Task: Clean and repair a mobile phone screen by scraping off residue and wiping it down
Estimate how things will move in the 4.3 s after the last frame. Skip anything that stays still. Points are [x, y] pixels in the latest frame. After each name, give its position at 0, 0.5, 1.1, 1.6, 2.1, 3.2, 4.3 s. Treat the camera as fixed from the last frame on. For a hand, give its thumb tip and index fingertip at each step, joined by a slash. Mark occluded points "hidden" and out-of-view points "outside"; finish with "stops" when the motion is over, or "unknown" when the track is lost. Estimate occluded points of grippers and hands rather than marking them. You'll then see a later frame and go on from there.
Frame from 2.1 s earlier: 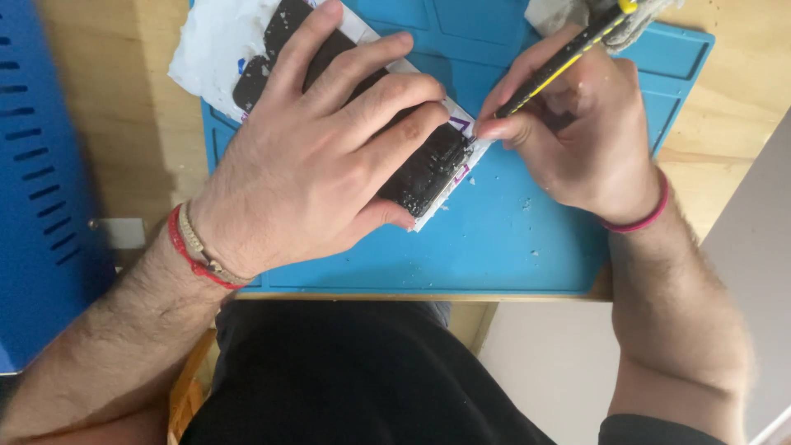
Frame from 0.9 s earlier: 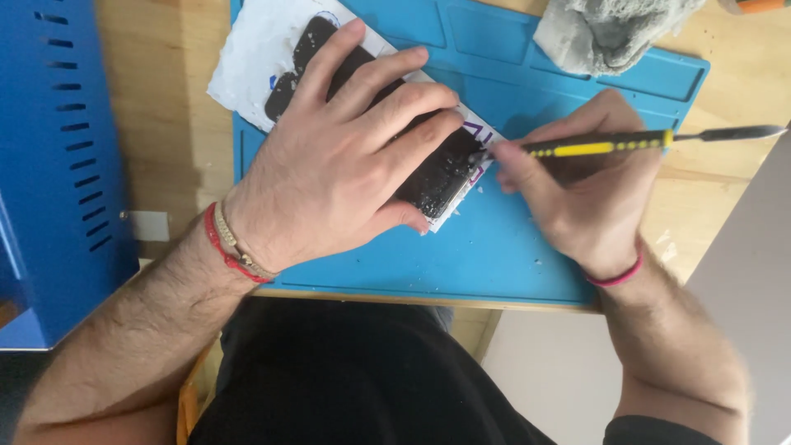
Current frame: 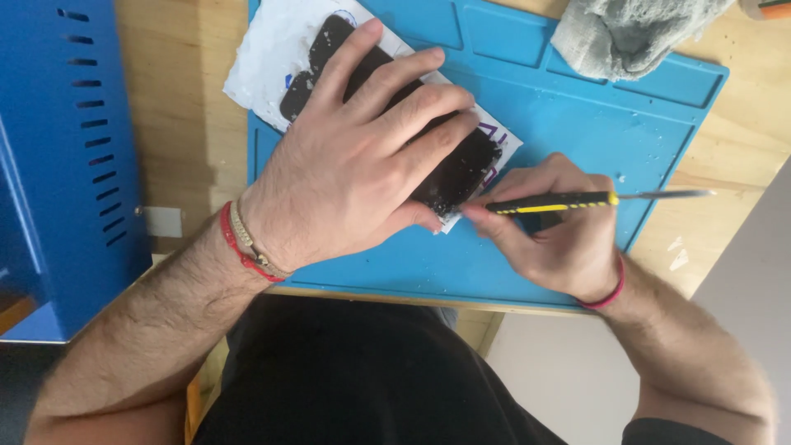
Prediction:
black and yellow pry tool: [559, 203] [598, 174] [575, 193] [591, 176] [582, 188] [588, 172] [571, 182]
left hand: [434, 236]/[464, 116] [441, 208]/[473, 114] [443, 185]/[468, 115] stops
right hand: [466, 217]/[491, 199] [494, 177]/[536, 169] [468, 204]/[479, 219] [488, 181]/[530, 170] [474, 188]/[493, 210] [484, 173]/[522, 168] [464, 186]/[481, 188]

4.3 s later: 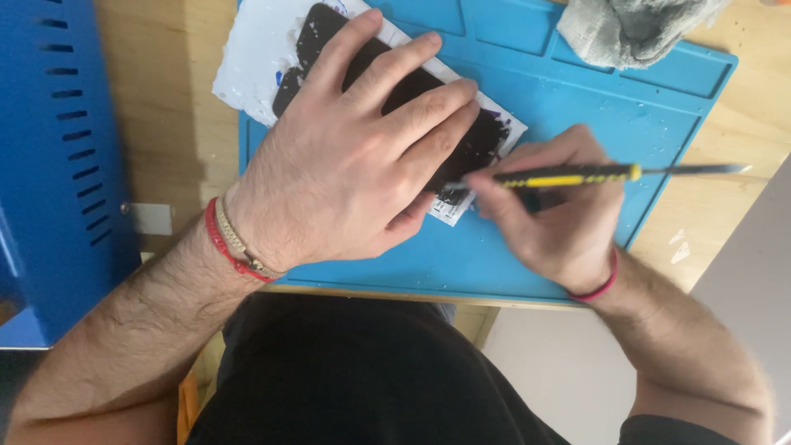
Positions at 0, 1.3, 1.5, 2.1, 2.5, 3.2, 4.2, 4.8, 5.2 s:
black phone screen: [391, 105] [396, 132] [415, 161] [412, 176] stops
white printed paper sheet: [371, 99] [378, 132] [401, 171] [409, 191] [409, 188] [410, 187] [409, 204] stops
black and yellow pry tool: [576, 177] outside [759, 149] [627, 172] [588, 195] [565, 222] [606, 171] [583, 200] [546, 214]
left hand: [441, 180]/[468, 100] [424, 184]/[453, 57] [475, 204]/[403, 66] [416, 235]/[360, 143] [415, 231]/[361, 143] [420, 227]/[361, 143] [412, 238]/[377, 145] [410, 234]/[372, 144] [414, 239]/[413, 153]
right hand: [465, 182]/[482, 183] outside/[735, 137] [633, 124]/[683, 125] [526, 151]/[554, 162] [485, 183]/[514, 182] [468, 204]/[493, 198] [499, 156]/[531, 163] [484, 179]/[511, 189] [450, 210]/[474, 201]

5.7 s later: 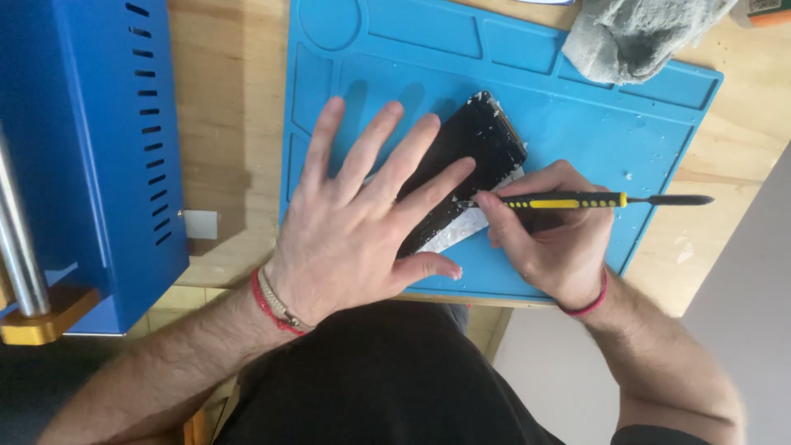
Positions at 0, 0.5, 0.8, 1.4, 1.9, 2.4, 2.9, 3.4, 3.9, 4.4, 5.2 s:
black phone screen: [444, 179] [432, 177] [427, 173] [437, 172] [437, 176] [438, 177] [444, 176] [444, 175] stops
black and yellow pry tool: [569, 201] [588, 183] [569, 191] [511, 201] [501, 212] [573, 212] [563, 233] [561, 257] [534, 260] [545, 253] [511, 271]
left hand: [471, 281]/[471, 160] [411, 258]/[376, 182] [407, 253]/[377, 193] [413, 256]/[361, 168] [415, 259]/[348, 166] [414, 260]/[391, 185] [420, 258]/[394, 184] [422, 259]/[394, 181] [407, 260]/[396, 180] [403, 261]/[396, 179] [395, 261]/[396, 176]
right hand: [482, 200]/[504, 195] [495, 171]/[515, 177] [480, 170]/[505, 176] [419, 200]/[445, 191] [411, 195]/[429, 194] [488, 192]/[504, 200] [479, 207]/[499, 212] [482, 229]/[502, 234] [456, 236]/[479, 236] [467, 226]/[489, 229] [432, 244]/[458, 244]

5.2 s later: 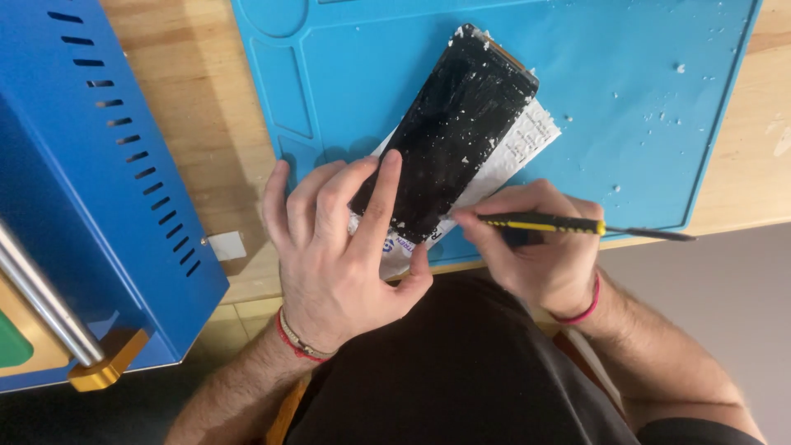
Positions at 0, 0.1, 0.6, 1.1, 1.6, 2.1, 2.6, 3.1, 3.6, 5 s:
black phone screen: [446, 132] [446, 133] [447, 133] [478, 138] [502, 119] [480, 125] [472, 127] [470, 129] [469, 130] [479, 133]
black and yellow pry tool: [550, 224] [519, 248] [535, 232] [646, 153] [654, 130] [635, 138] [633, 126] [629, 135] [576, 185] [689, 62]
left hand: [420, 243]/[394, 156] [419, 243]/[393, 158] [416, 252]/[394, 157] [481, 275]/[425, 122] [550, 378]/[590, 240] [487, 185]/[488, 104] [462, 181]/[482, 101] [460, 185]/[483, 103] [458, 183]/[480, 105] [514, 172]/[521, 112]
right hand: [456, 215]/[484, 208] [432, 248]/[449, 238] [445, 224]/[470, 218] [542, 133]/[571, 118] [565, 123]/[589, 105] [529, 145]/[555, 131] [525, 135]/[552, 124] [522, 136]/[553, 126] [496, 184]/[508, 170] [567, 79]/[595, 77]

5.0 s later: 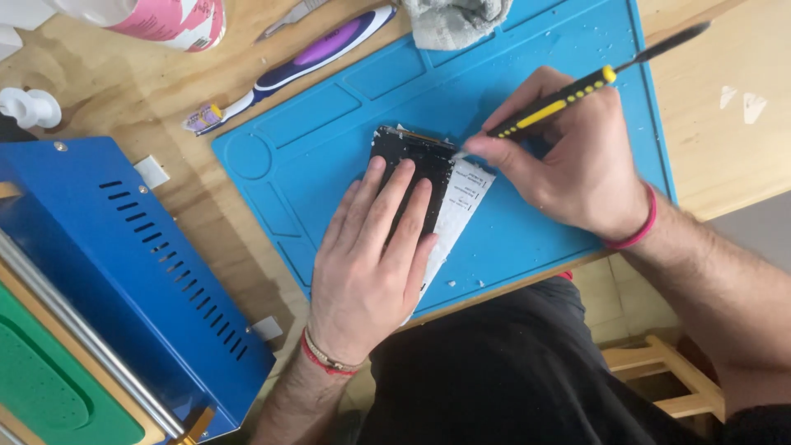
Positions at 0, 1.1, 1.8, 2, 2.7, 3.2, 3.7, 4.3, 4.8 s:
black phone screen: [398, 210] [399, 207] [400, 216] [403, 211] [399, 251] [367, 243] [369, 237] [367, 234] [363, 239]
white printed paper sheet: [414, 232] [414, 232] [414, 232] [416, 230] [402, 228] [374, 236] stops
black and yellow pry tool: [560, 100] [536, 143] [655, 110] [634, 121] [655, 123] [523, 146] [352, 156] [362, 159] [373, 147]
left hand: [437, 232]/[428, 184] [438, 234]/[425, 182] [469, 263]/[409, 191] [452, 247]/[368, 186] [452, 269]/[375, 208] [448, 288]/[399, 198] [458, 284]/[402, 199] [453, 276]/[401, 199] [449, 287]/[394, 202]
right hand: [464, 143]/[490, 133] [455, 182]/[477, 168] [534, 110]/[567, 115] [522, 118]/[552, 119] [538, 116]/[567, 120] [467, 189]/[502, 124] [408, 200]/[396, 179] [420, 193]/[410, 177] [451, 140]/[448, 112]

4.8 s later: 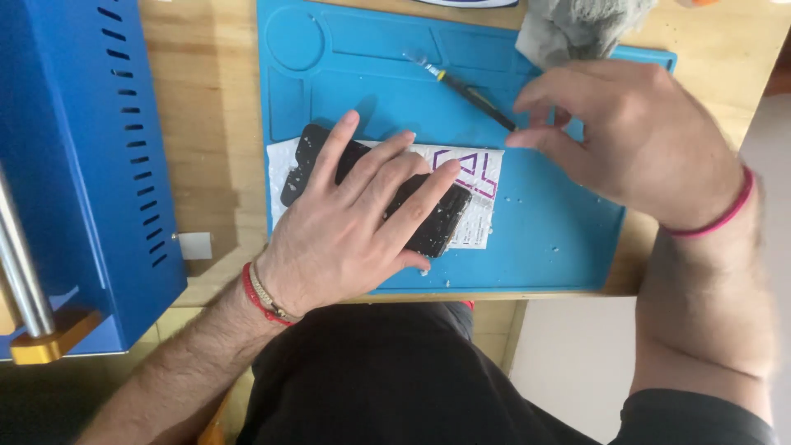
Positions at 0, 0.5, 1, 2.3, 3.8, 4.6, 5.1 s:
black phone screen: [377, 190] [373, 200] [377, 200] [379, 196] [427, 186] [426, 181] [421, 186]
white printed paper sheet: [384, 195] [384, 195] [384, 195] [384, 195] [438, 165] stops
black and yellow pry tool: [478, 101] [449, 104] stops
left hand: [423, 274]/[456, 166] [426, 274]/[447, 167] [429, 271]/[448, 163] [434, 269]/[451, 158] [377, 254]/[343, 174] [381, 253]/[355, 180] [361, 254]/[355, 184]
right hand: [510, 139]/[524, 114] [546, 131]/[489, 122] [427, 257]/[452, 125] [541, 110]/[573, 46] [402, 368]/[428, 298] [431, 327]/[458, 275] [408, 344]/[390, 266]

